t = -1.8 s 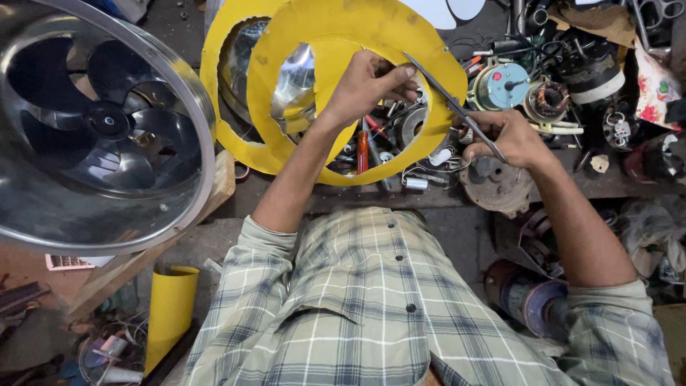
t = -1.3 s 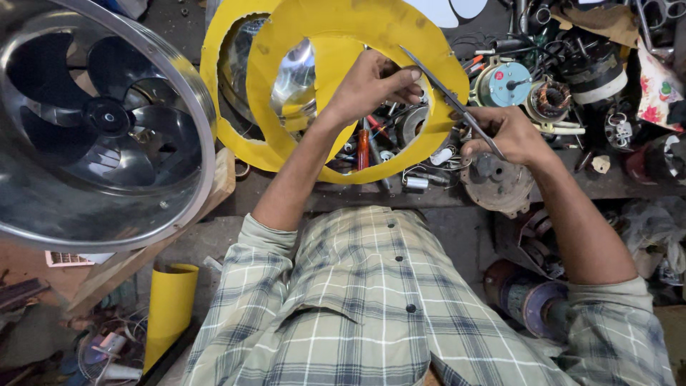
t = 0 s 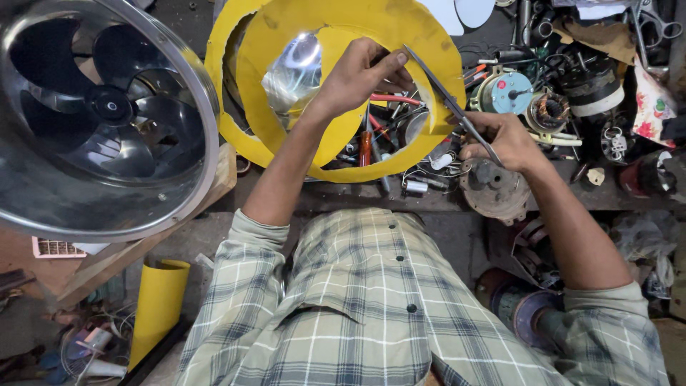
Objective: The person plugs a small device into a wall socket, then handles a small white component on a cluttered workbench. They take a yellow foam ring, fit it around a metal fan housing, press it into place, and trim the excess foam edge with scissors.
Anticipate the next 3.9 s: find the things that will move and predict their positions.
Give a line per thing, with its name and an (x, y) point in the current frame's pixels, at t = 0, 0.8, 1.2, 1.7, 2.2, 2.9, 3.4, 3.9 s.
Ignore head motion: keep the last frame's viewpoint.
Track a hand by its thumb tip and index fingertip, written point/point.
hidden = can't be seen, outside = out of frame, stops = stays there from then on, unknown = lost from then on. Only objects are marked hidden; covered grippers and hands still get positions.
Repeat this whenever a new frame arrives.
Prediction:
large metal scissors: (456, 107) (455, 105) (455, 105) (454, 103) (457, 99) (458, 97) (458, 96) (464, 95)
left hand: (404, 53)/(408, 68) (405, 65)/(410, 70) (412, 68)/(413, 73) (388, 43)/(395, 43) (396, 46)/(404, 45) (402, 55)/(408, 59) (405, 64)/(406, 63) (397, 51)/(403, 57)
right hand: (461, 156)/(456, 117) (463, 154)/(459, 116) (462, 156)/(453, 123) (460, 152)/(453, 117) (462, 151)/(456, 107) (464, 153)/(462, 102) stops

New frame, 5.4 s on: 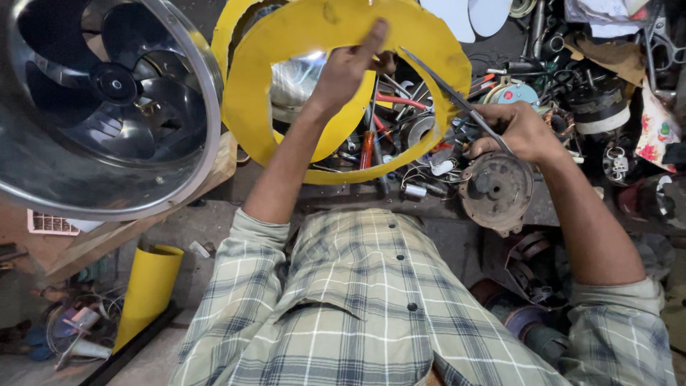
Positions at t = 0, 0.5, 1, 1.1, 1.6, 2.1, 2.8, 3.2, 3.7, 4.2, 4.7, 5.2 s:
yellow foam ring: (347, 90) (345, 92) (348, 90) (349, 90) (351, 89) (352, 90) (347, 83) (343, 81) (343, 86) (343, 93) (347, 97) (346, 107)
large metal scissors: (461, 102) (457, 105) (461, 104) (461, 104) (460, 103) (461, 103) (461, 102) (462, 100) (457, 108) (451, 118) stops
left hand: (374, 29)/(387, 42) (357, 25)/(378, 23) (373, 36)/(379, 12) (376, 32)/(384, 26) (388, 35)/(395, 28) (393, 38)/(399, 34) (375, 20)/(379, 11) (387, 17)/(389, 9) (393, 30)/(395, 26) (398, 43)/(403, 50) (411, 48)/(413, 54) (359, 43)/(370, 34)
right hand: (471, 155)/(469, 113) (467, 157)/(460, 113) (473, 158)/(467, 111) (473, 158)/(468, 111) (472, 157)/(468, 111) (473, 156)/(468, 112) (473, 155)/(469, 108) (473, 153)/(471, 108) (472, 163)/(467, 122) (464, 167)/(456, 131) (466, 163)/(458, 126) (469, 159)/(459, 122)

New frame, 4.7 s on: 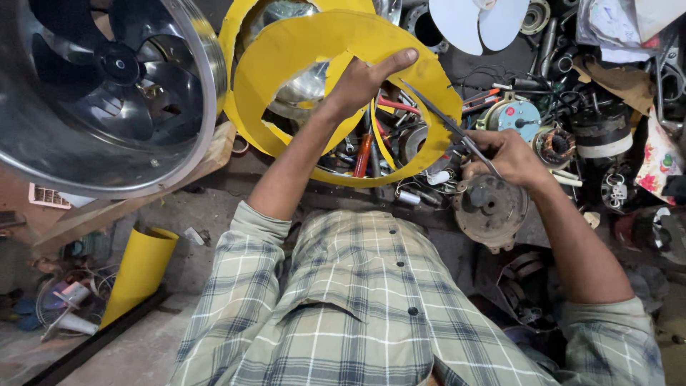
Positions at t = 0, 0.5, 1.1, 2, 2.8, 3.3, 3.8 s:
large metal scissors: (454, 128) (455, 126) (452, 121) (449, 113) (448, 114) (446, 113) (442, 117)
left hand: (414, 55)/(417, 61) (363, 45)/(377, 37) (367, 45)/(376, 31) (379, 45)/(385, 30) (388, 43)/(395, 33) (375, 45)/(383, 37) (347, 44)/(361, 27)
right hand: (463, 176)/(458, 137) (466, 171)/(460, 134) (462, 170)/(455, 129) (461, 163)/(449, 124) (457, 163)/(447, 120) (457, 162)/(449, 123) (456, 164)/(444, 124)

